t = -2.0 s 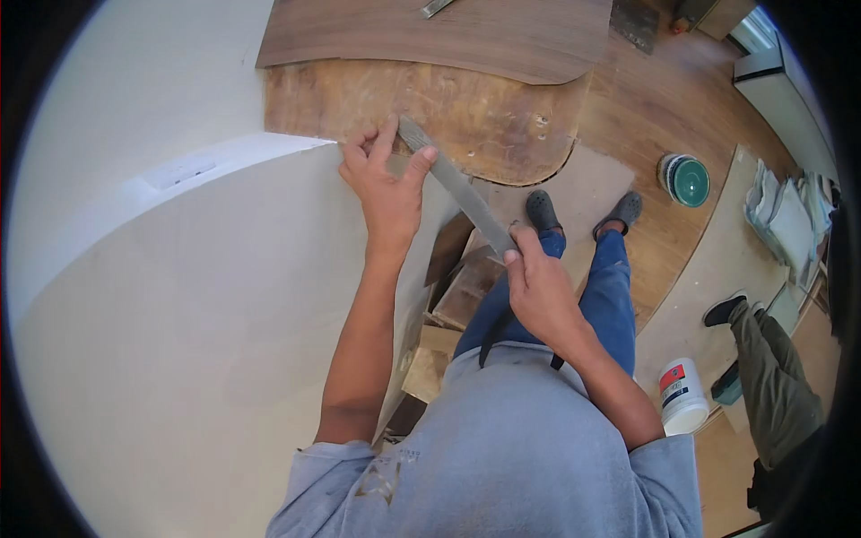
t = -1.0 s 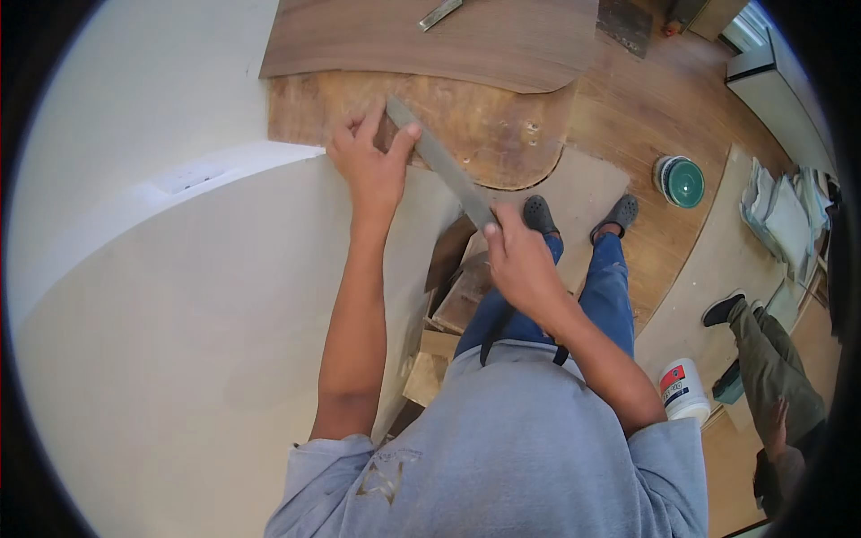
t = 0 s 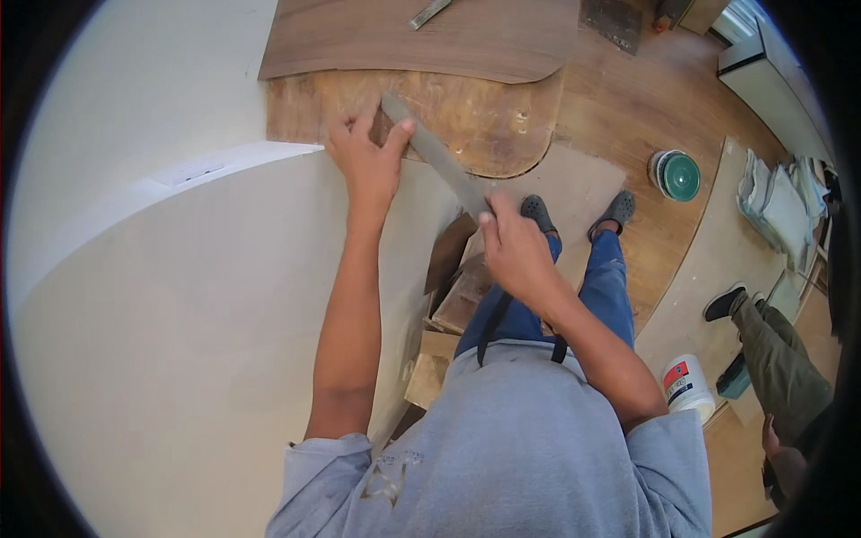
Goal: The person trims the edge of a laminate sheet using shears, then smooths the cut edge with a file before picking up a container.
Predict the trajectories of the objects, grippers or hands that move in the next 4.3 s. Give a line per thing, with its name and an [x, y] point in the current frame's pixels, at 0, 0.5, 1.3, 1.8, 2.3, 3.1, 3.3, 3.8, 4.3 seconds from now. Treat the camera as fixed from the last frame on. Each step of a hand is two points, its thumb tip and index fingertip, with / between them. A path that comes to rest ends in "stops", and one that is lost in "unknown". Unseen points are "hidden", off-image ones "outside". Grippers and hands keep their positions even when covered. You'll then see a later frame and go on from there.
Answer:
flat metal file with black and yellow handle: [461, 186] [464, 187] [466, 183] [471, 189] [474, 193] [466, 200] [560, 208] [639, 238] [667, 210]
left hand: [412, 121]/[379, 97] [416, 121]/[382, 95] [421, 116]/[388, 90] [429, 119]/[392, 95] [431, 121]/[393, 95] [395, 124]/[359, 113] [440, 188]/[447, 189] [484, 172]/[501, 176] [439, 154]/[446, 173]
right hand: [486, 215]/[490, 205] [488, 217]/[492, 209] [489, 215]/[496, 214] [497, 220]/[505, 221] [496, 223]/[503, 219] [494, 227]/[499, 226] [572, 250]/[574, 252] [640, 280]/[636, 275] [677, 243]/[668, 244]

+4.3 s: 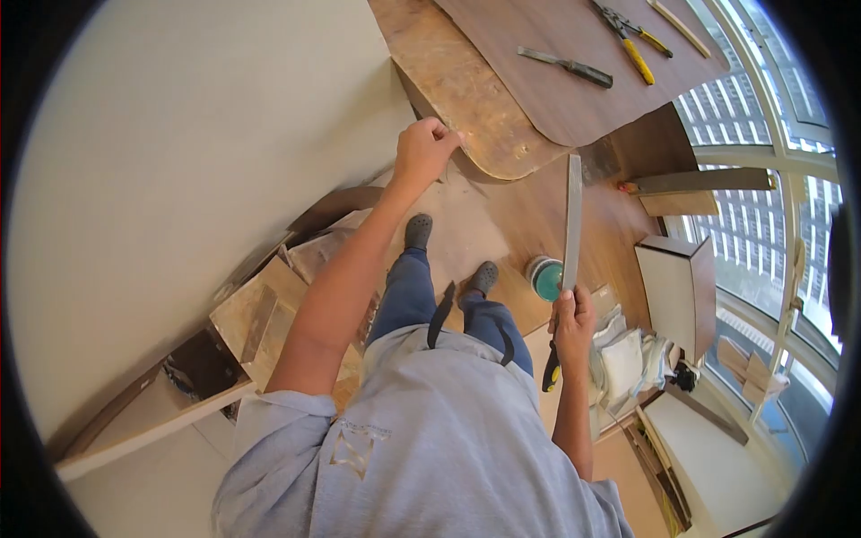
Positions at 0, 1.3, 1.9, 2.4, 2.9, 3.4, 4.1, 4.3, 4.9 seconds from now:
flat metal file with black and yellow handle: [570, 264] [465, 200] [450, 158] [452, 147] [451, 146] [448, 155] [449, 154] [448, 155] [438, 176]
left hand: [459, 124]/[446, 139] [438, 115]/[430, 99] [451, 100]/[456, 75] [460, 102]/[462, 70] [458, 99]/[463, 66] [460, 108]/[467, 76] [465, 106]/[471, 74] [460, 111]/[471, 76] [452, 132]/[469, 88]
right hand: [568, 285]/[557, 286] [468, 227]/[479, 223] [448, 176]/[451, 185] [450, 168]/[451, 178] [446, 167]/[447, 176] [444, 178]/[445, 187] [445, 173]/[446, 183] [445, 177]/[446, 186] [434, 191]/[436, 198]

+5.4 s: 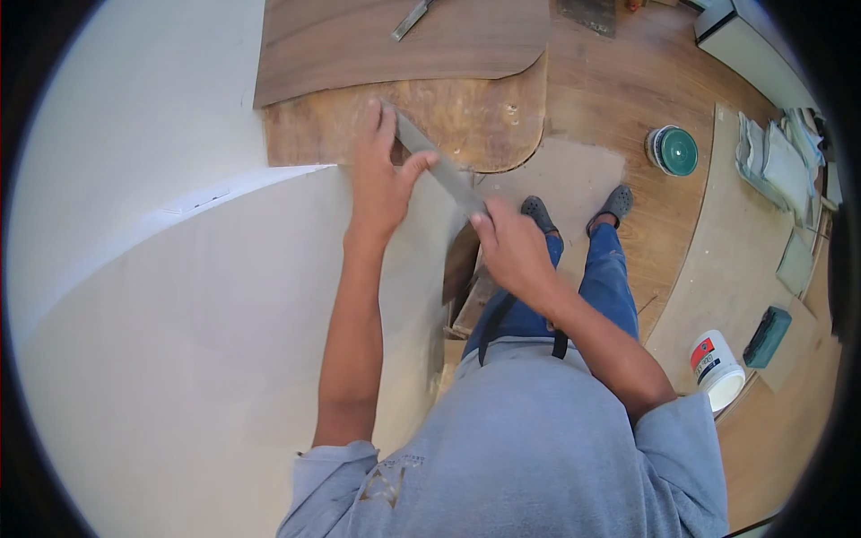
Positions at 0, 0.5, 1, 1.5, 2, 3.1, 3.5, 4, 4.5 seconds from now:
flat metal file with black and yellow handle: [461, 192] [467, 199] [472, 196] [467, 190] [460, 183] [698, 192] [721, 184] [734, 152] [718, 158]
left hand: [432, 151]/[394, 108] [435, 151]/[394, 109] [439, 149]/[396, 109] [431, 139]/[386, 103] [424, 133]/[378, 102] [447, 156]/[451, 164] [427, 164]/[440, 170] [436, 182]/[437, 173] [428, 177]/[438, 167]
right hand: [479, 215]/[489, 215] [482, 217]/[494, 217] [486, 214]/[499, 216] [479, 207]/[492, 207] [474, 200]/[488, 203] [696, 238]/[692, 249] [732, 214]/[732, 231] [746, 175]/[749, 188] [725, 179]/[727, 192]

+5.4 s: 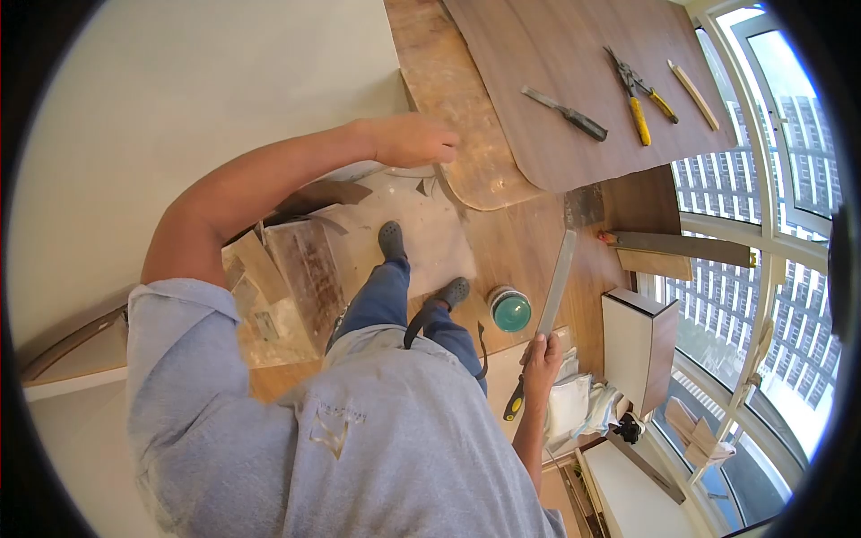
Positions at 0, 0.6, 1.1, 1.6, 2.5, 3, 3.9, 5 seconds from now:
left hand: [435, 158]/[434, 151] [436, 155]/[441, 150] [436, 158]/[444, 154] [431, 157]/[439, 153] [413, 145]/[404, 141] [439, 142]/[430, 135] [444, 163]/[437, 175] [444, 165]/[445, 161]

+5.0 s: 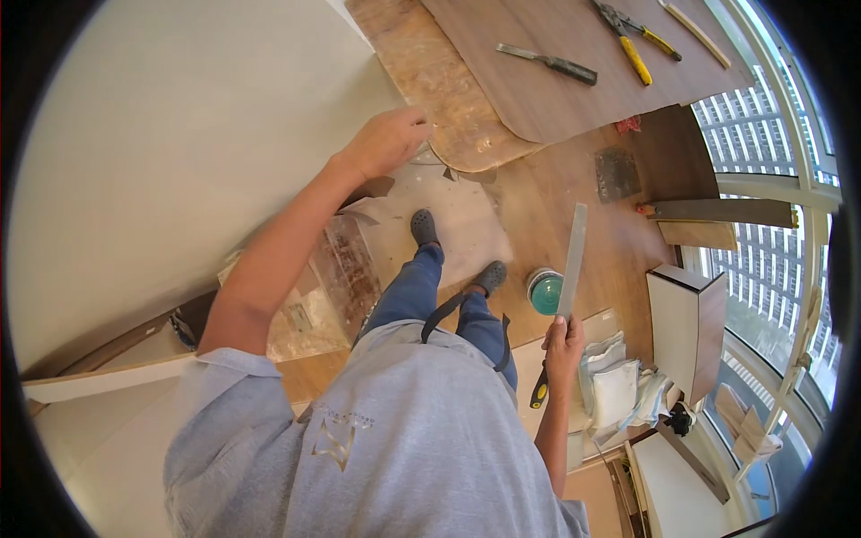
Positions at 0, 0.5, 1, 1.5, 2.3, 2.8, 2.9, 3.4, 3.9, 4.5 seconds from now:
flat metal file with black and yellow handle: [566, 296] [568, 300] [562, 298] [560, 287] [567, 287] [560, 274] [551, 257] [541, 247] [550, 220] [520, 79]
left hand: [421, 132]/[423, 129] [419, 140]/[421, 136] [394, 116]/[395, 108] [415, 136]/[423, 131] [438, 166]/[412, 148] [479, 171]/[435, 140] [478, 170]/[433, 139] [463, 173]/[425, 147] [462, 302]/[460, 293] [409, 314]/[411, 301]
right hand: [561, 312]/[554, 318] [561, 316]/[555, 323] [556, 313]/[549, 319] [552, 304]/[545, 307] [554, 308]/[549, 311] [552, 296]/[553, 300] [546, 282]/[549, 286] [533, 275]/[551, 241] [553, 255]/[566, 210] [531, 89]/[518, 63]

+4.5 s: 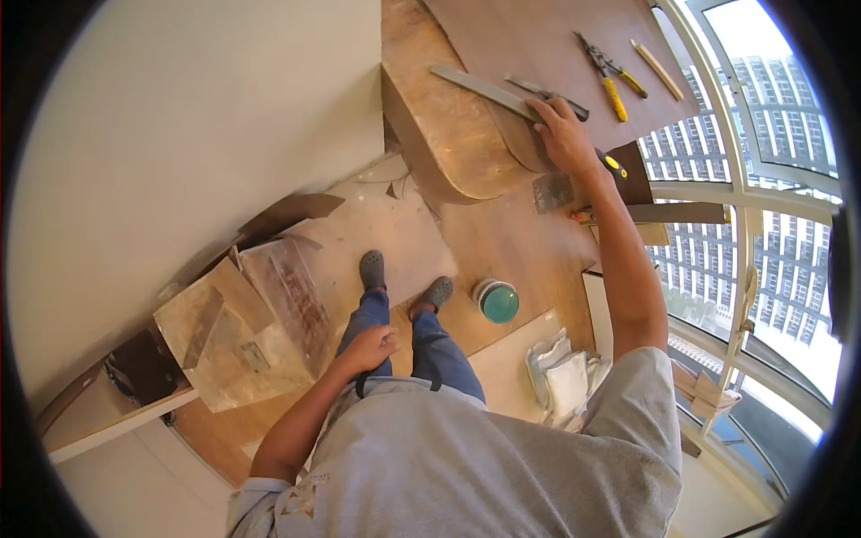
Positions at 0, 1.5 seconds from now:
left hand: [399, 342]/[395, 328] [409, 323]/[407, 300]
right hand: [539, 123]/[530, 97] [494, 285]/[493, 275]

